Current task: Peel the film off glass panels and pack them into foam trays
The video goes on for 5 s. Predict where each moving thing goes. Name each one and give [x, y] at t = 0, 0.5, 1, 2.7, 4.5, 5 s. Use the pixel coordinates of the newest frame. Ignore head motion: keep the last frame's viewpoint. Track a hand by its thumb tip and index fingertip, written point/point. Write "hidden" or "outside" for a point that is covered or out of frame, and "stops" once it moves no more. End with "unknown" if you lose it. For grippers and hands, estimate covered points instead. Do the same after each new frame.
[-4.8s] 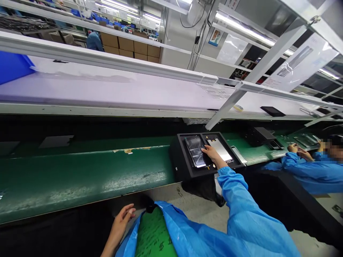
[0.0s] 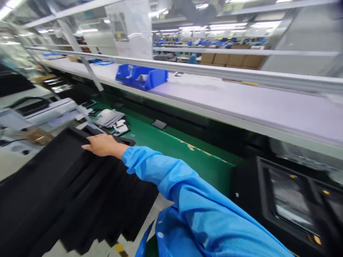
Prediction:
black foam tray: [46, 182] [64, 183] [296, 224] [325, 211] stops
silver-backed display panel: [159, 124] [159, 124] [159, 124] [159, 124] hidden [160, 150]
right hand: [84, 148]/[89, 143] [152, 150]/[152, 136] outside [225, 196]/[218, 185] unknown

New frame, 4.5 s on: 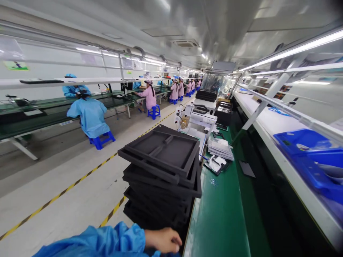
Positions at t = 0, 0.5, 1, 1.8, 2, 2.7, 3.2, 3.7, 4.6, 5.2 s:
silver-backed display panel: hidden [199, 242] [189, 256] [203, 234] [201, 240] [197, 251] outside outside hidden hidden
silver-backed display panel: [247, 168] [247, 168] [247, 168] [247, 168] [247, 168] [261, 188] [248, 201] outside hidden hidden
left hand: [182, 253]/[184, 249] [185, 256]/[199, 256] [183, 241]/[186, 244] [210, 217]/[209, 224] [208, 224]/[205, 229] unknown

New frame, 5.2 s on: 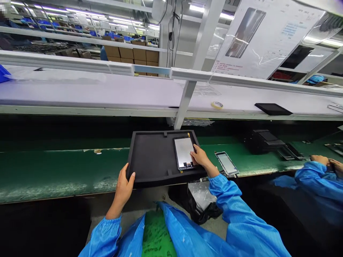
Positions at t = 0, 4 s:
silver-backed display panel: [184, 152] [179, 157]
left hand: [133, 172]/[128, 164] [234, 216]/[224, 215]

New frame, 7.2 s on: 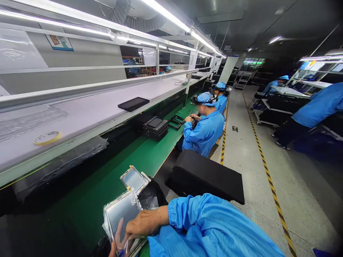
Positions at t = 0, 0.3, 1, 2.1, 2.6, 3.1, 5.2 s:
clear glass panel with gold border: [124, 220] [125, 223] [127, 229] outside outside [104, 251] [95, 119]
clear protective film: [122, 218] [130, 198] [122, 218] [136, 216] [138, 211] [140, 206] [140, 206]
right hand: [131, 242]/[132, 238] [142, 173]/[144, 173] [126, 192]/[131, 195] [138, 203]/[141, 206] unknown

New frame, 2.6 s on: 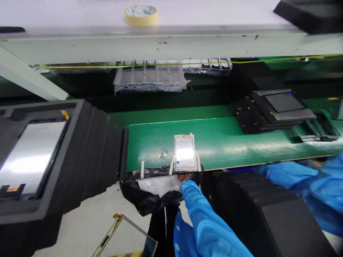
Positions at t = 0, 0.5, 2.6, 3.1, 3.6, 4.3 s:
clear glass panel with gold border: outside outside [218, 29] stops

